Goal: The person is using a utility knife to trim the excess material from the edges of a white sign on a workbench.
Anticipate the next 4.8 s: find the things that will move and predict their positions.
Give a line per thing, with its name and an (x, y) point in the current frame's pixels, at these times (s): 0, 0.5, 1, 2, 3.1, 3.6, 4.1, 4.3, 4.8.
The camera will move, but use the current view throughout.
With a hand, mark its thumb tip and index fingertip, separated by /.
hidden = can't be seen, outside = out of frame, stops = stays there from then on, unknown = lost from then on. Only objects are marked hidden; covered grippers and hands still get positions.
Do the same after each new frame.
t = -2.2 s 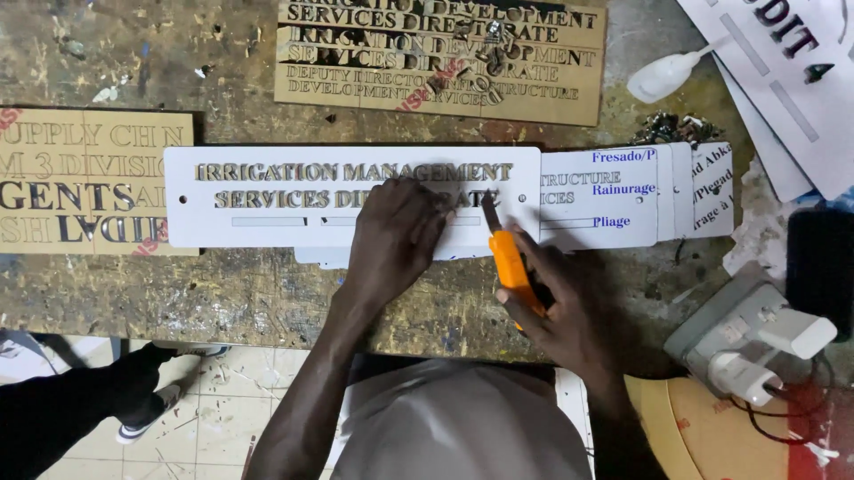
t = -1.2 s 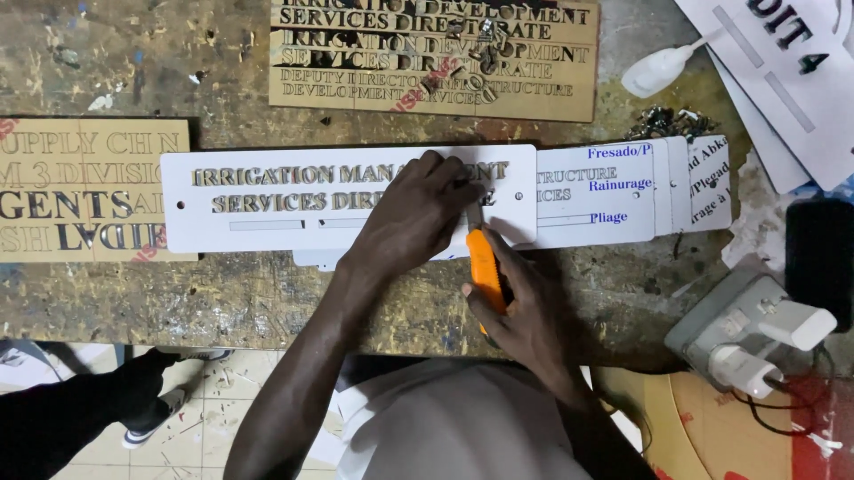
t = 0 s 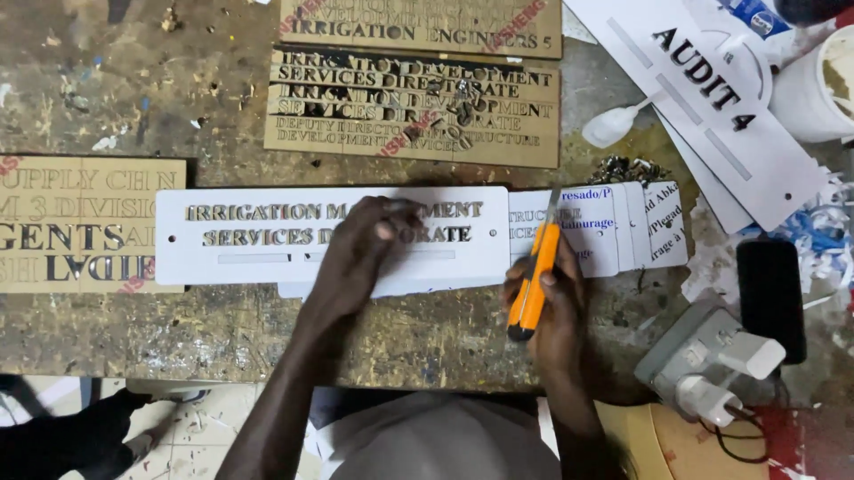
orange utility knife: (538, 267) (487, 191) (493, 60) outside (491, 277) (476, 282) (491, 282) (494, 290) (483, 288)
left hand: (398, 225)/(418, 224) (351, 129)/(391, 146) (271, 27)/(292, 30) outside/(456, 59) (403, 242)/(414, 235) (410, 245)/(427, 235) (426, 267)/(434, 256) (429, 270)/(427, 266) (410, 267)/(416, 260)
right hand: (547, 272)/(545, 232) (465, 214)/(467, 163) (465, 75)/(483, 12) (573, 20)/outside (479, 288)/(469, 256) (472, 288)/(452, 262) (476, 296)/(451, 277) (483, 303)/(456, 286) (476, 295)/(454, 265)

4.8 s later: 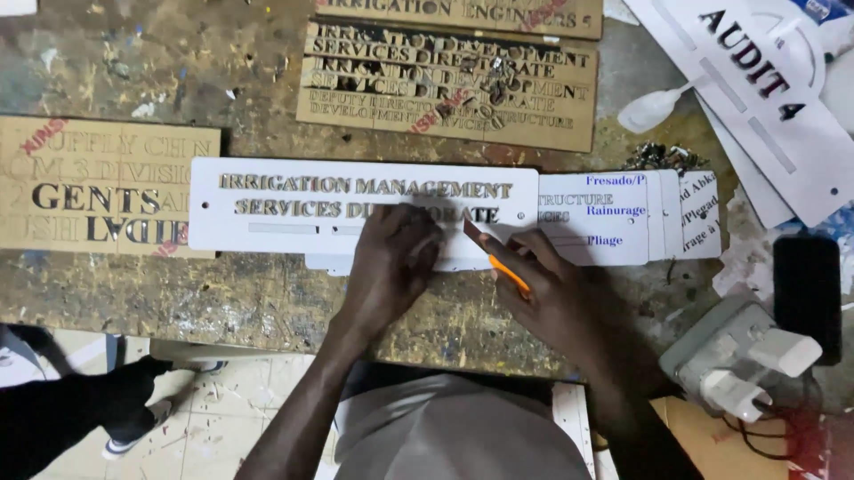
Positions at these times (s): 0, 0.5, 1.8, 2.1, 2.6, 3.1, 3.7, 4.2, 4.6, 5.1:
orange utility knife: (507, 271) (503, 263) (494, 256) (495, 257) (494, 259) (496, 261) (506, 257) stops
left hand: (435, 245)/(442, 238) (437, 214)/(455, 203) (437, 210)/(453, 194) (436, 210)/(452, 197) (437, 211)/(442, 214) (443, 227)/(463, 199) (442, 216)/(471, 208) (456, 207)/(471, 200) (460, 208)/(469, 202) (450, 228)/(452, 221)
right hand: (499, 278)/(480, 246) (489, 271)/(473, 239) (486, 264)/(472, 223) (483, 263)/(471, 224) (487, 267)/(472, 225) (487, 267)/(474, 225) (489, 263)/(489, 230) (489, 269)/(489, 236) (493, 264)/(492, 232) (495, 263)/(494, 229)

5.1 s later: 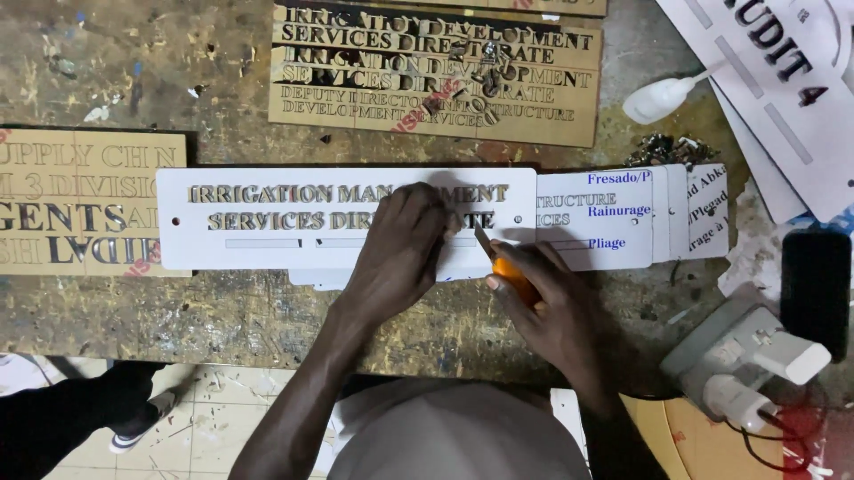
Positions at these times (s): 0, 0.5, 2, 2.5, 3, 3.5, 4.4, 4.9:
orange utility knife: (510, 275) (480, 285) (470, 287) (469, 286) (470, 286) (467, 285) stops
left hand: (443, 239)/(445, 230) (436, 219)/(443, 214) (438, 219)/(447, 202) (440, 225)/(455, 202) (436, 223)/(450, 204) (439, 230)/(458, 211) (439, 230)/(445, 233) (438, 226)/(447, 230)
right hand: (491, 279)/(489, 243) (460, 282)/(457, 249) (448, 277)/(451, 239) (448, 282)/(452, 242) (450, 282)/(451, 239) (446, 281)/(450, 242) stops

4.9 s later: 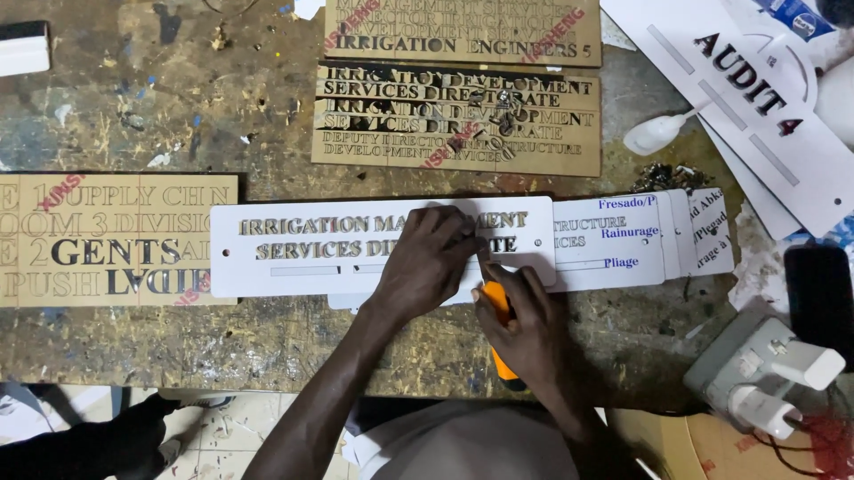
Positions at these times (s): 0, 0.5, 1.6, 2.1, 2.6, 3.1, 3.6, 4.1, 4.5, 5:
orange utility knife: (496, 307) (497, 304) (494, 306) (494, 306) (497, 310) (512, 325) (530, 308) (541, 289) (541, 284) (522, 280)
left hand: (467, 249)/(475, 253) (466, 248)/(474, 239) (470, 253)/(477, 254) (474, 251)/(478, 254) (475, 252)/(486, 255) (457, 280)/(468, 268) (466, 297)/(463, 290) (462, 264)/(471, 252) (477, 289)/(463, 286) (469, 292)/(476, 269)
right hand: (476, 293)/(483, 266) (476, 298)/(483, 270) (474, 293)/(482, 267) (476, 293)/(483, 266) (474, 301)/(482, 272) (505, 335)/(494, 310) (528, 327)/(516, 300) (532, 275)/(522, 244) (519, 295)/(518, 249) (516, 292)/(504, 255)

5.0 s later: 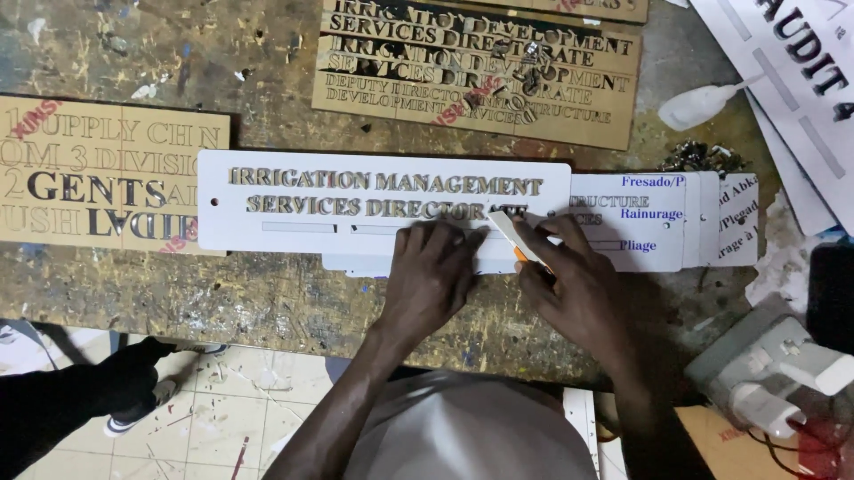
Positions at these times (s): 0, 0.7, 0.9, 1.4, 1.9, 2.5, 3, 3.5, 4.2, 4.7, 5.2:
left hand: (471, 264)/(481, 240) (472, 263)/(487, 231) (473, 261)/(487, 231) (457, 286)/(470, 261) stops
right hand: (521, 268)/(512, 227) (534, 263)/(517, 223) (533, 263)/(516, 223) (530, 273)/(509, 239) (530, 273)/(507, 246) (531, 272)/(505, 244) (531, 270)/(505, 243) stops

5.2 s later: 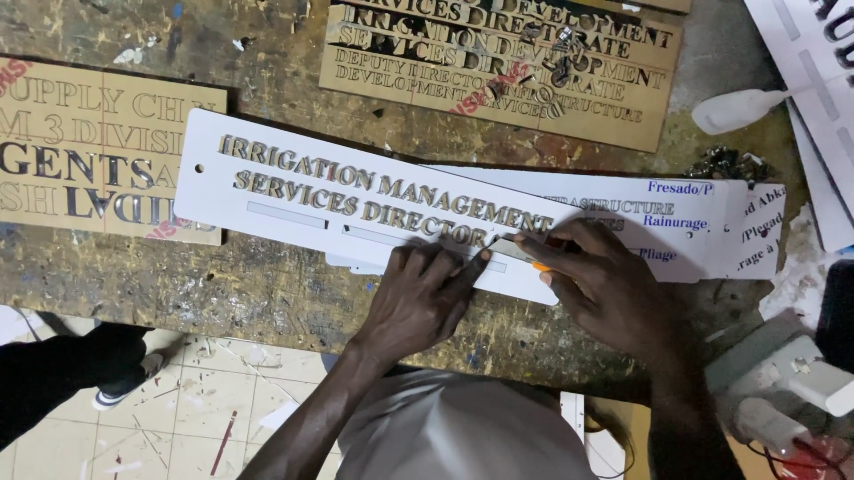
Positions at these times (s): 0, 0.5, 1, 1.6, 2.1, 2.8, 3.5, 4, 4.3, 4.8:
orange utility knife: (544, 265) (545, 266) (544, 265) (546, 267) (550, 266) (572, 292) (571, 277) (575, 278) (603, 279) (604, 275)
white Irrigation Management Services Directorate sign: (378, 207) (377, 206) (376, 206) (376, 205) (377, 207) (391, 214) (402, 210) stops
left hand: (472, 290)/(482, 264) (472, 289)/(481, 264) (470, 288)/(485, 260) (471, 293)/(476, 275) (475, 310)/(471, 295) (485, 293)/(495, 268) (505, 238)/(517, 213) (507, 210)/(510, 206) (512, 246)/(522, 216) (517, 225)/(528, 194)
right hand: (545, 275)/(519, 241) (547, 274)/(519, 241) (546, 276)/(520, 241) (548, 276)/(522, 244) (550, 274)/(528, 238) (555, 285)/(572, 243) (560, 293)/(576, 228) (565, 293)/(577, 232) (597, 284)/(619, 227) (589, 285)/(600, 234)

